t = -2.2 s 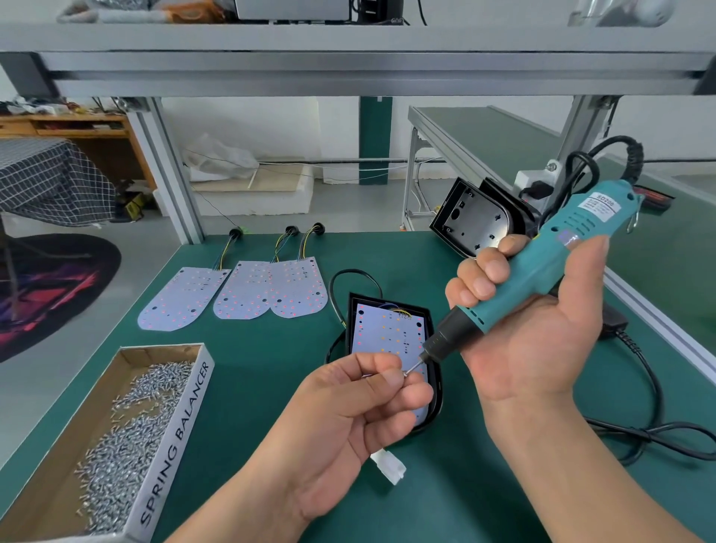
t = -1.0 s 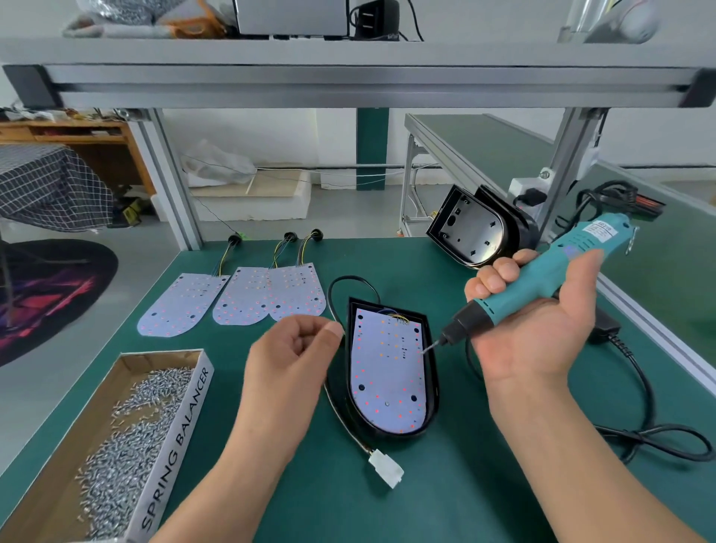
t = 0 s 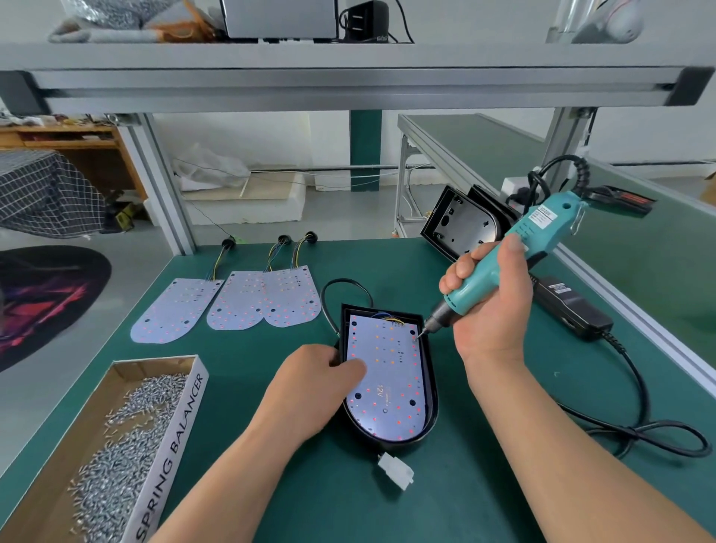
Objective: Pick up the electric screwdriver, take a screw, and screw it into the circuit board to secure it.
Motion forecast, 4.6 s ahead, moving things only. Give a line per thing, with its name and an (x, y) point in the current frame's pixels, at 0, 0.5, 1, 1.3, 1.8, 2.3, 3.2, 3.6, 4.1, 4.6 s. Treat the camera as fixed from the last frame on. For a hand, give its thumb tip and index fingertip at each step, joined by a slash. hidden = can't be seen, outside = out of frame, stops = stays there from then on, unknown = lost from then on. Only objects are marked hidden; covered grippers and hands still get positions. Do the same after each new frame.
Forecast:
teal electric screwdriver: (506, 261) (459, 249) (471, 252) (466, 252) (467, 254) (477, 256) (464, 257) (481, 251) (519, 270) (508, 276)
black casing with fitted LED board: (388, 375) (388, 378) (388, 378) (388, 377) (387, 376) (372, 374) (372, 376) (387, 377) (391, 382) (391, 382)
left hand: (355, 367)/(326, 379) (354, 368)/(326, 376) (355, 369)/(334, 376) (352, 367)/(329, 381) (359, 335)/(316, 351) (371, 328)/(336, 328) (371, 331)/(337, 332) (377, 332)/(340, 333) (310, 306)/(321, 294) (367, 279)/(362, 307)
right hand: (499, 239)/(474, 263) (470, 239)/(426, 254) (477, 243)/(439, 259) (471, 246)/(433, 262) (467, 241)/(432, 260) (484, 243)/(442, 263) (468, 250)/(427, 269) (479, 240)/(446, 253) (548, 246)/(496, 261) (546, 247)/(492, 264)

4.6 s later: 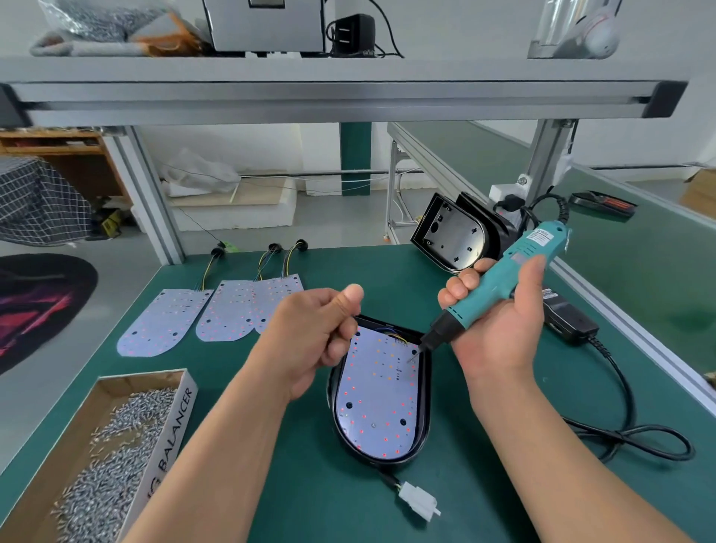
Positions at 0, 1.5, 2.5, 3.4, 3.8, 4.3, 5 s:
teal electric screwdriver: (496, 284) (527, 271) (520, 269) (503, 266) (478, 252) (466, 253) (436, 253)
black casing with fitted LED board: (379, 391) (379, 391) (379, 391) (379, 391) (402, 401) stops
small silver screw: hidden (425, 338) (419, 344) (399, 335) (386, 337) (386, 343) (383, 347)
left hand: (356, 290)/(353, 317) (406, 352)/(422, 343) (401, 349)/(417, 333) (350, 312)/(327, 340) (363, 369)/(363, 368) (368, 369)/(367, 370) (371, 367)/(375, 368)
right hand: (532, 256)/(479, 273) (580, 244)/(510, 254) (559, 243)/(496, 258) (553, 242)/(482, 256) (522, 239)/(451, 252) (505, 235)/(433, 256) (446, 242)/(399, 267)

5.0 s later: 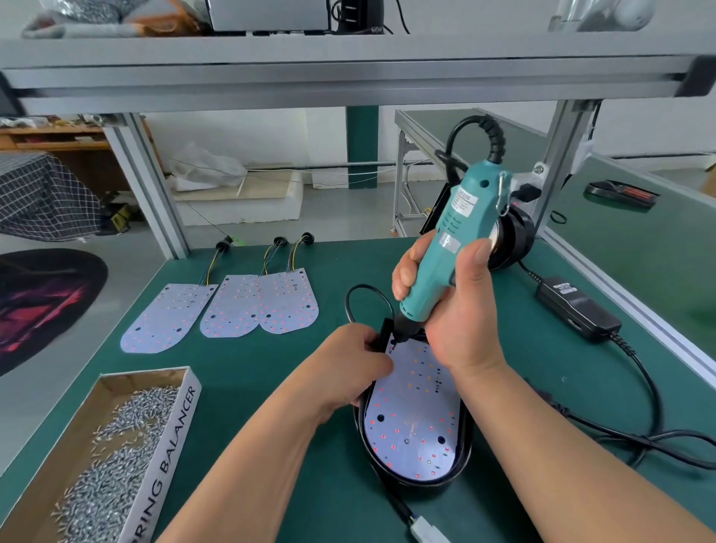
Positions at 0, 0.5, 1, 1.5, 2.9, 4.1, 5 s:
teal electric screwdriver: (452, 245) (416, 257) (443, 243) (511, 308) (496, 335) stops
black casing with fitted LED board: (415, 403) (414, 402) (415, 402) (389, 372) (364, 345) (427, 295) hidden
left hand: (379, 366)/(383, 367) (377, 368)/(377, 368) (379, 367)/(379, 370) (358, 336)/(351, 341) (318, 322)/(310, 321) (306, 284)/(336, 300) unknown
right hand: (462, 233)/(410, 261) (415, 249)/(382, 277) (419, 245)/(402, 264) (483, 307)/(495, 306) (408, 394)/(442, 386) (465, 266)/(454, 277) unknown

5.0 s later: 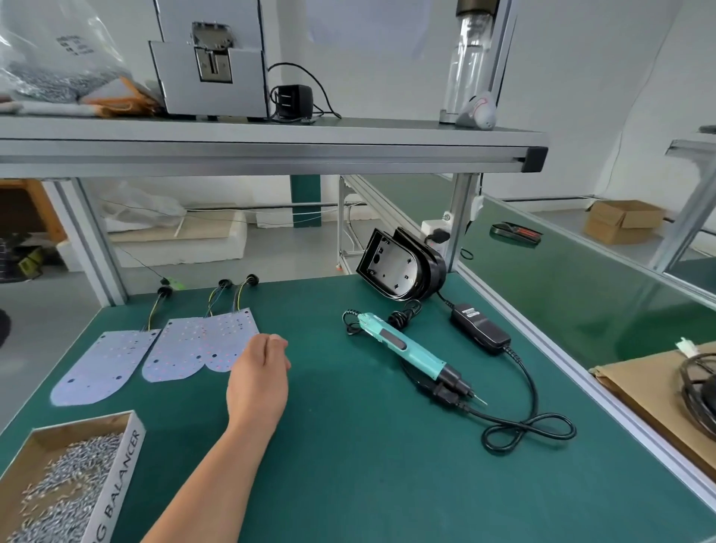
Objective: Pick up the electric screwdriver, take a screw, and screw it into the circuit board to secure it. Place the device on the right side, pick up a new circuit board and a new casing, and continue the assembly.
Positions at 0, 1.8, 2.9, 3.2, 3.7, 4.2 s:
white LED circuit board with cable: (232, 339) hidden (326, 444) (357, 467) (347, 462) (387, 454)

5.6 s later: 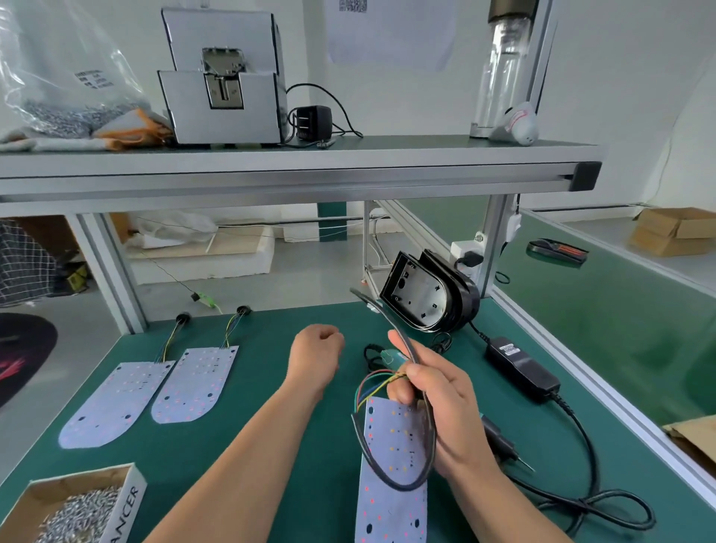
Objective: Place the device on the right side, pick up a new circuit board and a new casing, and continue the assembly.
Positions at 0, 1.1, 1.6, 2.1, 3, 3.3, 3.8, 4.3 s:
white LED circuit board with cable: (393, 476) (396, 424) (407, 478) (412, 531) (478, 500) (463, 492) (480, 480) (435, 509)
empty black casing: (416, 292) (408, 289) (333, 324) (267, 357) (274, 390) (276, 389) (261, 381) (275, 389)
left hand: (334, 346)/(338, 347) (373, 288)/(373, 288) (294, 318)/(292, 313) (205, 357)/(214, 355) (240, 350)/(252, 358) (230, 345)/(255, 358) (240, 358)/(246, 356) (252, 369)/(261, 367)
right hand: (406, 367)/(390, 336) (409, 372)/(393, 336) (411, 371)/(387, 337) (400, 389)/(365, 349) (403, 383)/(363, 374) (398, 386)/(359, 378) (409, 385)/(371, 376) (388, 379)/(364, 350)

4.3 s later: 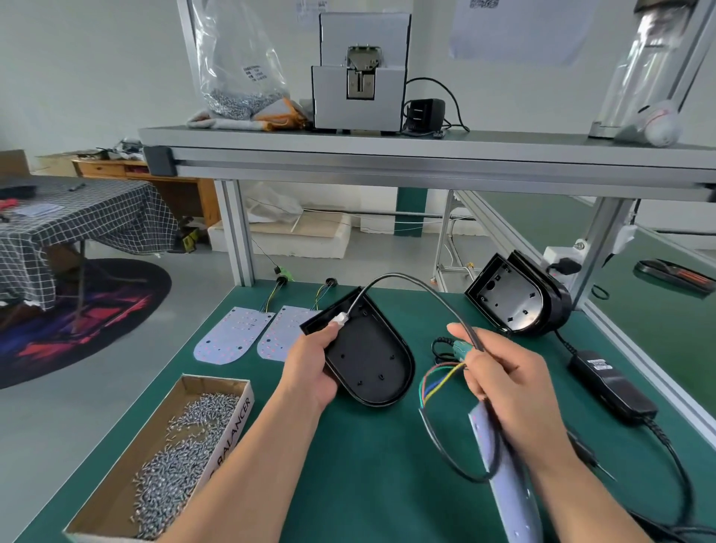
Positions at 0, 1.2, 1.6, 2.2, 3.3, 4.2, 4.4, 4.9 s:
white LED circuit board with cable: (506, 479) (389, 435) (399, 435) (395, 439) (402, 459) (393, 467) (394, 468) (388, 455)
empty black casing: (362, 348) (385, 342) (407, 342) (417, 327) (400, 353) (414, 364) (399, 361) (338, 326)
left hand: (341, 330)/(347, 330) (382, 322)/(380, 313) (387, 325)/(395, 313) (401, 330)/(409, 312) (385, 316)/(391, 301) (402, 317)/(407, 315) (384, 314)/(394, 311) (297, 294)/(293, 318)
right hand: (473, 356)/(453, 326) (425, 350)/(420, 299) (444, 334)/(453, 310) (425, 335)/(427, 338) (444, 385)/(442, 305) (451, 335)/(452, 304) (428, 357)/(447, 303) (454, 393)/(439, 343)

